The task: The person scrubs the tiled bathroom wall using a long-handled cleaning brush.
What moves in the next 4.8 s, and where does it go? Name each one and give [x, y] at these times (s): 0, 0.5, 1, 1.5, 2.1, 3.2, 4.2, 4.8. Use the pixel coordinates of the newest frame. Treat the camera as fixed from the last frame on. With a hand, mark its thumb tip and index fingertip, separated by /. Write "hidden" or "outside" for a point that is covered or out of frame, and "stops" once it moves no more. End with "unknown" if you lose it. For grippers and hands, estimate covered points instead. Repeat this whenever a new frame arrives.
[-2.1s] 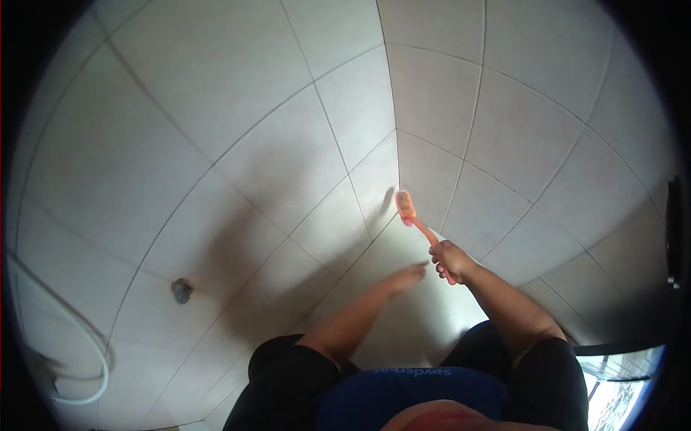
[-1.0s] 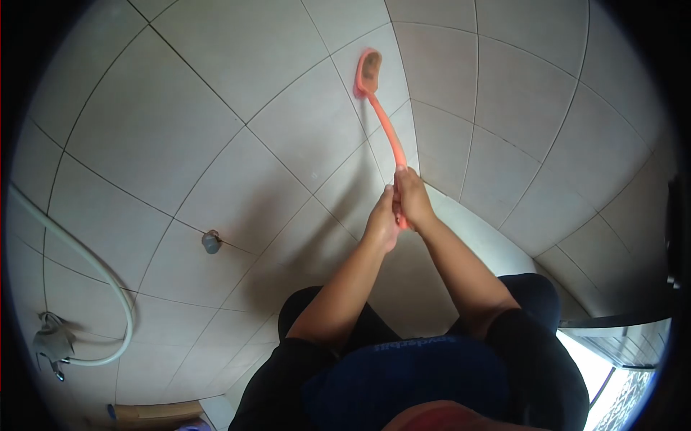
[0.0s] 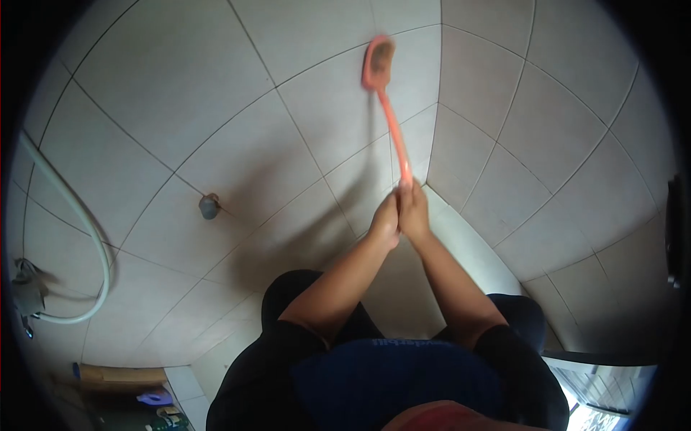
orange long-handled cleaning brush: [392, 121] [382, 129] [374, 143] [361, 156] [347, 146] [345, 117] [316, 142] [333, 155]
left hand: [396, 188]/[409, 191] [394, 192]/[406, 196] [378, 201]/[389, 206] [371, 212]/[383, 219] [365, 205]/[376, 209] [357, 184]/[382, 180] [370, 201]/[381, 200] [380, 216]/[386, 216]
right hand: [404, 182]/[400, 183] [397, 190]/[395, 191] [380, 203]/[379, 203] [372, 216]/[373, 213] [363, 208]/[363, 207] [371, 180]/[370, 187] [355, 207]/[364, 210] [361, 224]/[368, 225]

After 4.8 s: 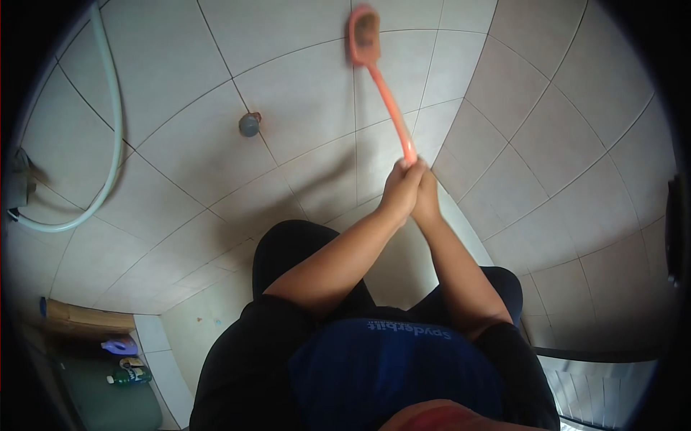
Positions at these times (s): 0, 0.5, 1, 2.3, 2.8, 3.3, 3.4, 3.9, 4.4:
orange long-handled cleaning brush: [391, 106] [415, 76] [436, 114] [468, 102] [482, 104] [499, 101] [504, 97] [495, 99] [484, 99]
left hand: [420, 166]/[420, 170] [433, 132]/[431, 133] [439, 157]/[436, 159] [478, 130]/[464, 133] [482, 137]/[478, 143] [495, 126]/[494, 136] [498, 123]/[500, 131] [494, 130]/[490, 128] [482, 132]/[475, 119]
right hand: [405, 167]/[406, 172] [424, 140]/[418, 142] [430, 158]/[425, 161] [465, 128]/[447, 140] [483, 125]/[460, 134] [498, 117]/[477, 127] [504, 115]/[480, 124] [494, 122]/[475, 126] [481, 126]/[463, 129]

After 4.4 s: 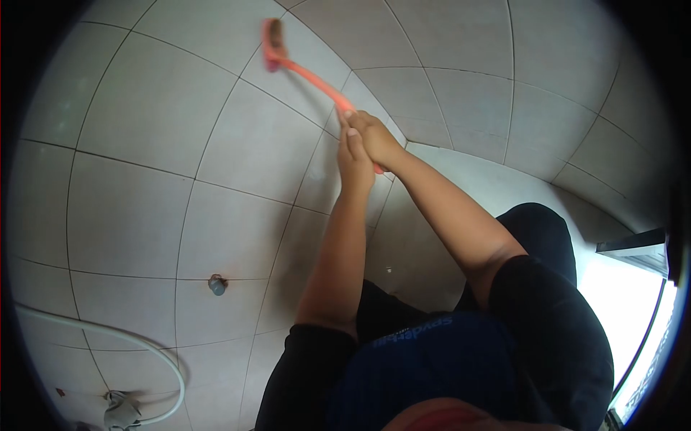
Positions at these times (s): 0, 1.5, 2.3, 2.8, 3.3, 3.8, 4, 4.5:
orange long-handled cleaning brush: [324, 87] [351, 145] [337, 144] [335, 139] [378, 179] [364, 179] [353, 169] [309, 83]
left hand: [349, 126]/[342, 110] [366, 192]/[372, 184] [361, 194]/[366, 181] [360, 192]/[362, 183] [385, 204]/[395, 203] [385, 216]/[381, 209] [367, 205]/[372, 203] [357, 132]/[373, 148]
right hand: [349, 115]/[346, 129] [366, 180]/[369, 192] [358, 177]/[356, 194] [355, 173]/[354, 191] [390, 193]/[383, 212] [375, 205]/[382, 201] [358, 186]/[364, 186] [326, 94]/[325, 112]

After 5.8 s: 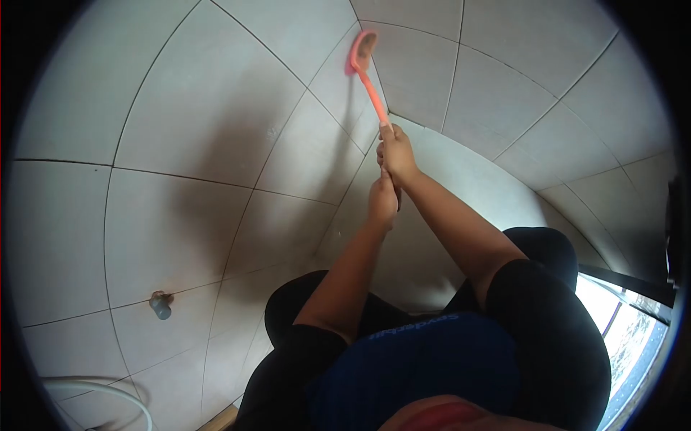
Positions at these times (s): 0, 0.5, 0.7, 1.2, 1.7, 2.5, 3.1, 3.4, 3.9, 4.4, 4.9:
orange long-handled cleaning brush: [378, 106] [388, 123] [387, 130] [388, 145] [383, 127] [375, 123] [370, 145] [331, 124] [282, 164] [328, 230] [293, 222]
left hand: [380, 165]/[396, 189] [392, 173]/[403, 197] [390, 174]/[405, 196] [390, 182]/[400, 203] [382, 179]/[391, 199] [376, 181]/[386, 204] [369, 200]/[381, 223] [347, 210]/[359, 229] [312, 260]/[331, 280] [323, 282]/[335, 301] [301, 288]/[310, 302]
right hand: [384, 123]/[380, 138] [393, 140]/[390, 155] [388, 144]/[388, 156] [386, 151]/[383, 163] [384, 140]/[381, 152] [370, 133]/[366, 145] [363, 154]/[362, 167] [339, 156]/[334, 169] [295, 201]/[297, 223] [321, 232]/[323, 239] [293, 247]/[294, 256]

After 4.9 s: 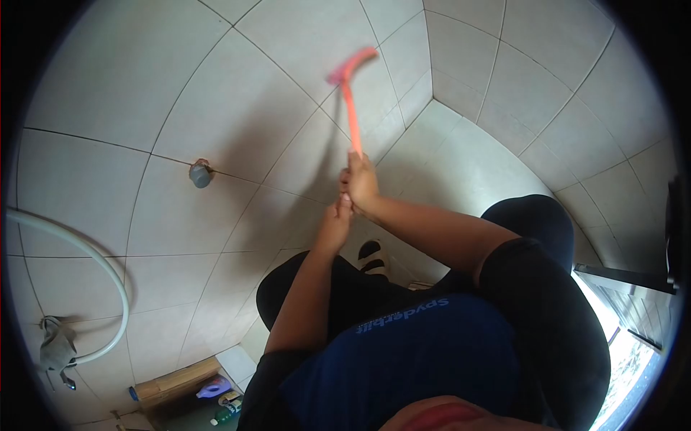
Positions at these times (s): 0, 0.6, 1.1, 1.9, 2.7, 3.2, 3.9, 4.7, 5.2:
orange long-handled cleaning brush: [354, 129] [368, 153] [324, 128] [334, 104] [359, 126] [341, 98] [358, 156] [310, 141] [308, 169]
left hand: [344, 192]/[347, 213] [354, 198]/[363, 219] [333, 214]/[343, 228] [379, 168]/[377, 156] [406, 172]/[405, 164] [392, 154]/[391, 143] [405, 192]/[403, 185] [383, 175]/[385, 165] [381, 188]/[380, 180]
right hand: [349, 149]/[345, 161] [367, 157]/[356, 167] [332, 153]/[326, 170] [345, 127]/[348, 135] [369, 151]/[374, 151] [351, 130]/[359, 137] [365, 177]/[371, 174] [326, 165]/[339, 161] [324, 187]/[338, 181]

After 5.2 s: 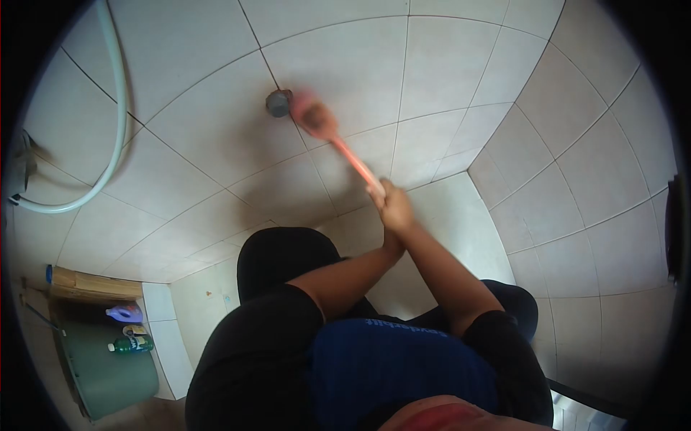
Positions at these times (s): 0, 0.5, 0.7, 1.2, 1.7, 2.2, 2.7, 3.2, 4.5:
orange long-handled cleaning brush: [358, 166] [371, 180] [363, 133] [360, 161] [372, 176] [387, 185] [400, 197] [405, 197] [417, 197]
left hand: [405, 218]/[408, 211] [407, 229]/[405, 222] [411, 197]/[415, 195] [419, 215]/[415, 203] [414, 229]/[413, 217] [415, 238]/[411, 229] [415, 252]/[411, 245] [414, 253]/[411, 255] [415, 248]/[410, 253]
right hand: [369, 189]/[380, 191] [375, 205]/[382, 209] [370, 164]/[384, 172] [370, 181]/[382, 183] [383, 194]/[392, 198] [391, 206]/[395, 208] [401, 216]/[405, 219] [402, 216]/[405, 223] [414, 212]/[414, 225]

